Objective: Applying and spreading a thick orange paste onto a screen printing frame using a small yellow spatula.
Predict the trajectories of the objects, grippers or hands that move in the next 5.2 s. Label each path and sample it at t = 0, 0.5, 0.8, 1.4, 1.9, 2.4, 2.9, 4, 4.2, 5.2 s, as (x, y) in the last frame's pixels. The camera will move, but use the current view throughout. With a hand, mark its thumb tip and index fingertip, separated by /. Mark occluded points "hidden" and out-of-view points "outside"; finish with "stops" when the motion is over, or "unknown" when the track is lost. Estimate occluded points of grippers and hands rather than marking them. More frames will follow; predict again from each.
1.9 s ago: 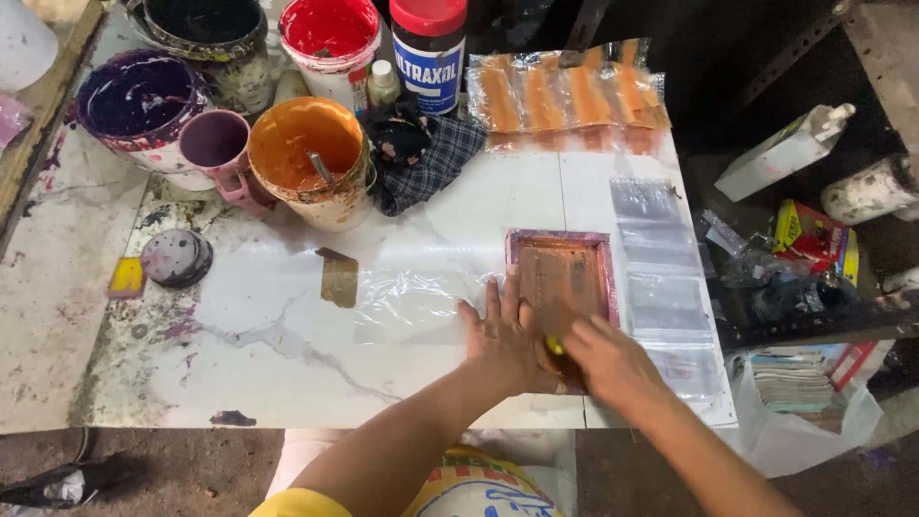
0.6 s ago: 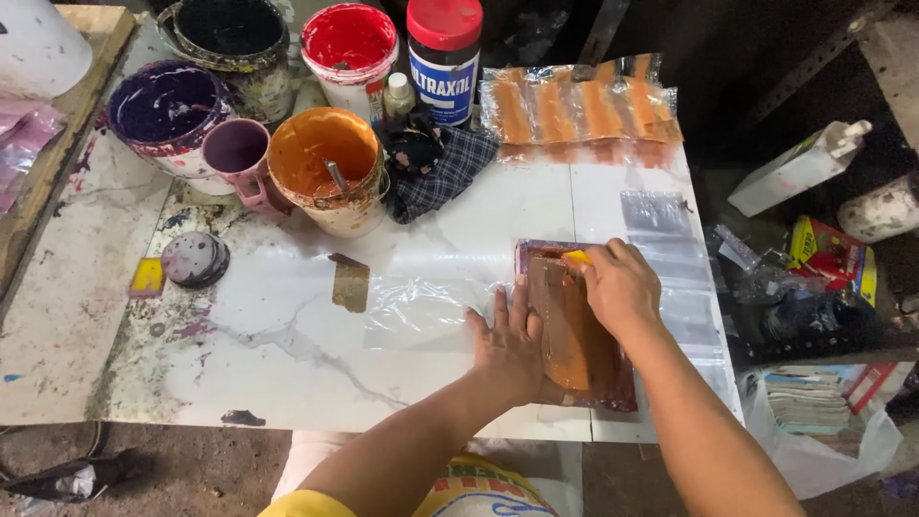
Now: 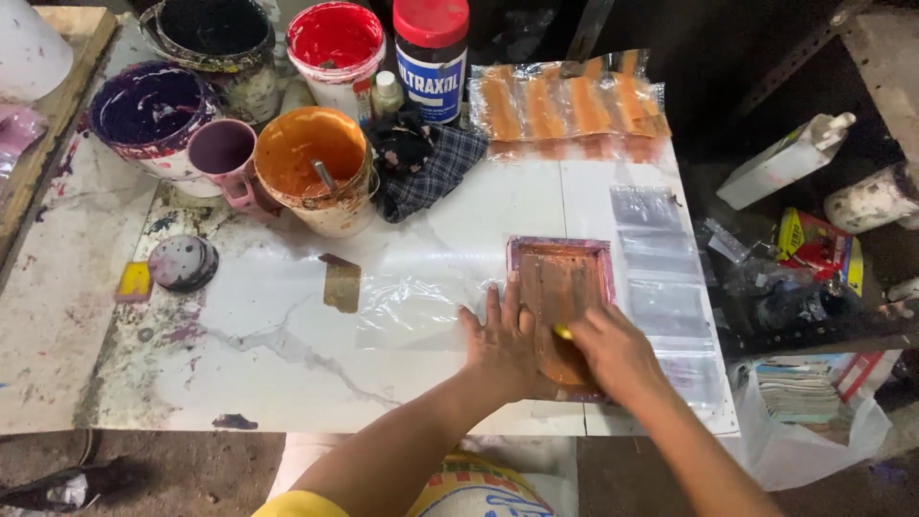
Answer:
small yellow spatula: (564, 332) (580, 299) (573, 273) (573, 266) (542, 258) (541, 369) (592, 283) (562, 257) (558, 299) (574, 278)
left hand: (561, 398)/(521, 315) (557, 396)/(522, 316) (555, 396)/(521, 314) (564, 396)/(524, 315) (545, 406)/(518, 315) (542, 407)/(518, 316) (541, 406)/(520, 314) (545, 404)/(526, 315) stops
right hand: (575, 338)/(575, 341) (581, 301)/(589, 298) (571, 281)/(580, 279) (572, 278)/(584, 276) (549, 262)/(551, 268) (551, 372)/(556, 377) (598, 285)/(602, 283) (574, 260)/(578, 271) (571, 299)/(570, 305) (573, 289)/(581, 284)

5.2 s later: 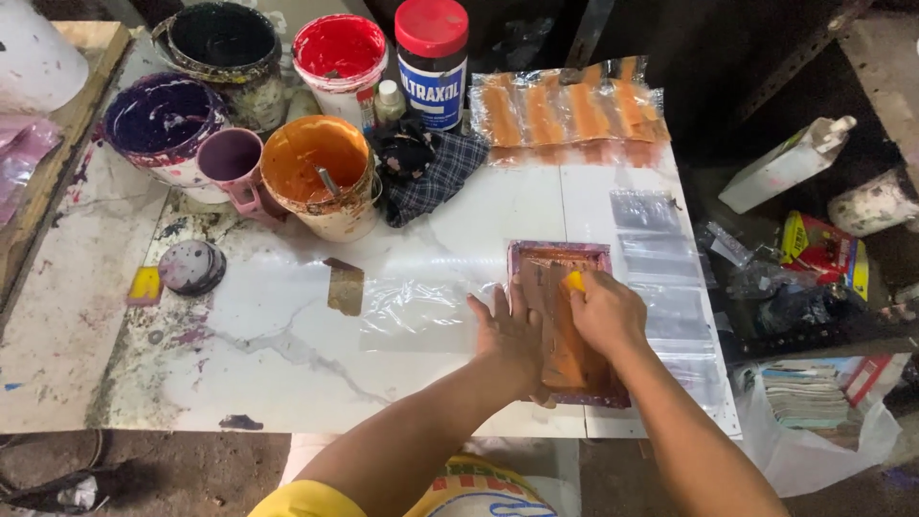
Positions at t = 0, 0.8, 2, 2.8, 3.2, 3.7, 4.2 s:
small yellow spatula: (574, 281) (560, 317) (566, 275) (561, 285) (566, 361) (577, 279) (558, 259)
right hand: (573, 292)/(582, 288) (571, 321)/(562, 321) (565, 285)/(574, 281) (571, 284)/(569, 293) (582, 382)/(577, 368) (583, 281)/(587, 286) (564, 263)/(569, 267)

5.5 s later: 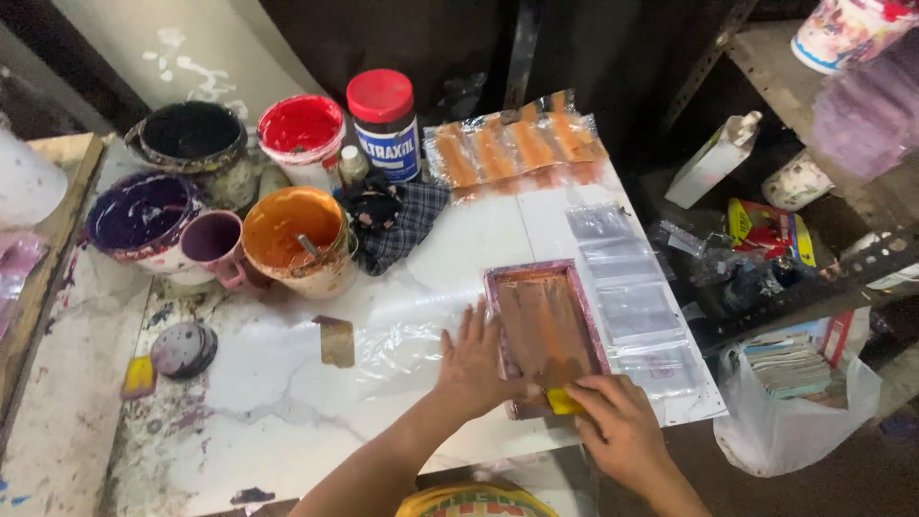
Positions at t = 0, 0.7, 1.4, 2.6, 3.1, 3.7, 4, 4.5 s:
small yellow spatula: (564, 399) (570, 398) (570, 398) (597, 388) (653, 376) (515, 419) (493, 413) (468, 412)
pink-edged screen printing frame: (546, 337) (542, 337) (545, 337) (562, 329) (618, 295) (495, 346) (476, 341) (454, 343)
left hand: (536, 393)/(499, 313) (425, 368)/(417, 347) (413, 364)/(404, 329) (413, 364)/(405, 331) (413, 365)/(404, 334) (452, 380)/(445, 379) (435, 370)/(429, 365) (410, 374)/(403, 372)
right hand: (580, 418)/(570, 387) (605, 382)/(611, 376) (603, 380)/(610, 373) (612, 365)/(610, 369) (657, 355)/(651, 358) (553, 394)/(557, 390) (539, 394)/(541, 382) (571, 329)/(558, 318)

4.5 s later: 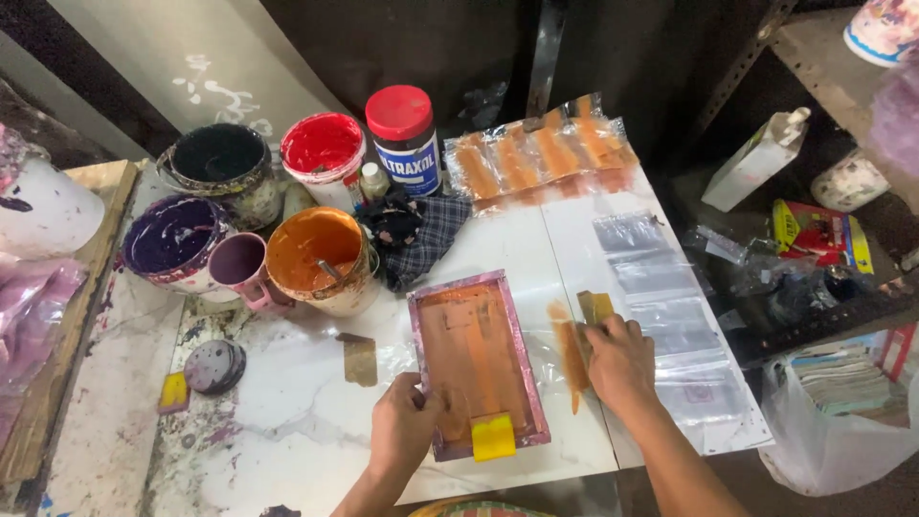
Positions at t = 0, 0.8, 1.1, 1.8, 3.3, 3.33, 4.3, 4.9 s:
small yellow spatula: (492, 437) (472, 436) (496, 433) (490, 436) (536, 428) stops
pink-edged screen printing frame: (477, 365) (456, 363) (485, 362) (474, 365) (520, 360) stops
left hand: (433, 397)/(426, 394) (410, 399)/(404, 393) (435, 395)/(427, 382) (426, 399)/(420, 387) (475, 391)/(468, 388) stops
right hand: (600, 349)/(587, 336) (531, 376)/(526, 348) (568, 376)/(562, 347) (600, 362)/(586, 340) (592, 433)/(588, 411) stops

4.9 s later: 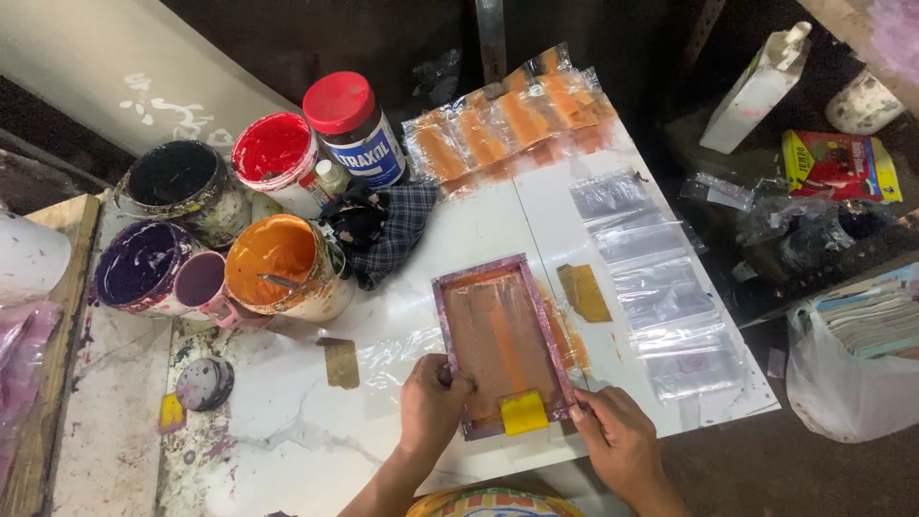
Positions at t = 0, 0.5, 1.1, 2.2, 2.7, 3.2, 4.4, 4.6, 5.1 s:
left hand: (457, 380)/(452, 377) (459, 383)/(451, 378) (457, 381)/(452, 376) (455, 378)/(454, 373) (461, 379)/(455, 370) (460, 377)/(454, 369) (453, 373)/(452, 366) (453, 354)/(448, 361) (455, 355)/(450, 362)

